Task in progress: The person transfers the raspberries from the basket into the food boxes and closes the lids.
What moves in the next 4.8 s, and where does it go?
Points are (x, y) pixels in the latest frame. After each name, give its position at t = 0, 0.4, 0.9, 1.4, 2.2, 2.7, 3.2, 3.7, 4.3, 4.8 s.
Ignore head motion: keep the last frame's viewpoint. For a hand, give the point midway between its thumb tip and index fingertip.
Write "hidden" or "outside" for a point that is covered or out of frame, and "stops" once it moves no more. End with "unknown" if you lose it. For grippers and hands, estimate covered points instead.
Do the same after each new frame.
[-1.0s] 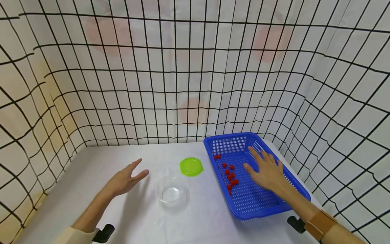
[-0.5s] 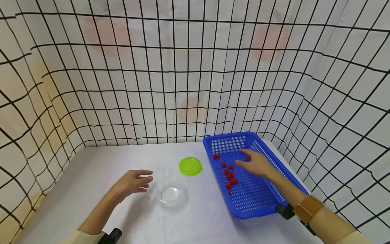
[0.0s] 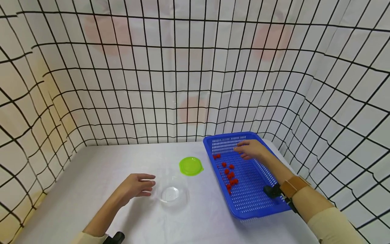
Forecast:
red raspberry: (232, 167) (232, 167) (232, 167) (232, 167) (232, 167) (232, 167) (231, 164) (224, 156) (206, 148) (177, 169)
right hand: (238, 147) (237, 148) (240, 153) (238, 161) (233, 164) (234, 164) (233, 161) (226, 153) (208, 147) (179, 166)

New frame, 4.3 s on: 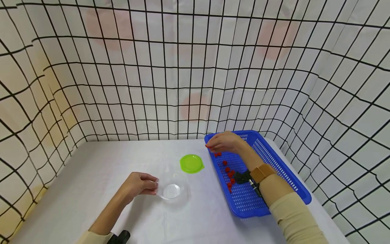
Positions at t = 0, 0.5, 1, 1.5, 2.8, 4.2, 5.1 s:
red raspberry: (207, 146) (177, 166) (169, 184) (171, 187) (181, 189) stops
right hand: (209, 145) (180, 163) (172, 182) (173, 184) (191, 155) (235, 164) (235, 170)

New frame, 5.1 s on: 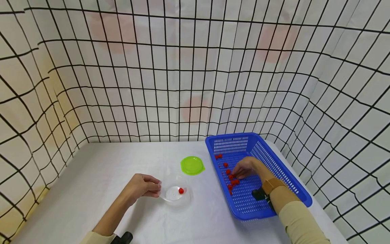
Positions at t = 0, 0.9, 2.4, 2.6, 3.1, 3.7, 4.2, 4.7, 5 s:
red raspberry: (232, 176) (217, 154) (178, 186) (179, 196) stops
left hand: (164, 184) (164, 184) (164, 184) (164, 184) (164, 184) (147, 174) (136, 156) (128, 151) (126, 150)
right hand: (235, 173) (220, 152) (180, 183) (181, 183) (181, 181) (207, 161) (253, 148) (261, 149) (263, 152)

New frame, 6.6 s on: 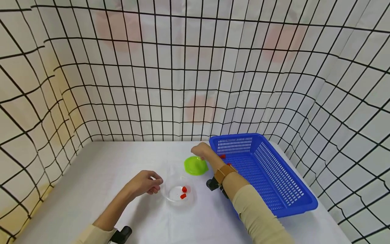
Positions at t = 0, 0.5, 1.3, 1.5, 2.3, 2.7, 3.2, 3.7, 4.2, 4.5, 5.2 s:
round green lid: (196, 165) (196, 166) (183, 164) (181, 164) (181, 165) (183, 167) (182, 165) (181, 163) (180, 157) (182, 155) (180, 164)
right hand: (199, 151) (202, 153) (195, 157) (194, 158) (193, 160) (193, 160) (194, 159) (191, 155) (187, 151) (189, 149) (191, 158)

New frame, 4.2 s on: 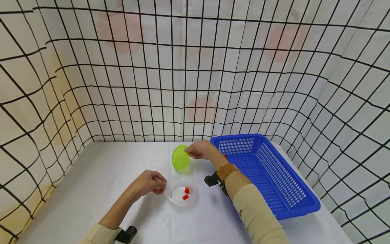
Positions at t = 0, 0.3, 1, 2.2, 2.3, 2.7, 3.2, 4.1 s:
round green lid: (180, 158) (182, 156) (180, 165) (180, 188) (181, 187) (181, 188) (181, 188) (178, 186)
right hand: (189, 151) (190, 150) (192, 158) (192, 183) stops

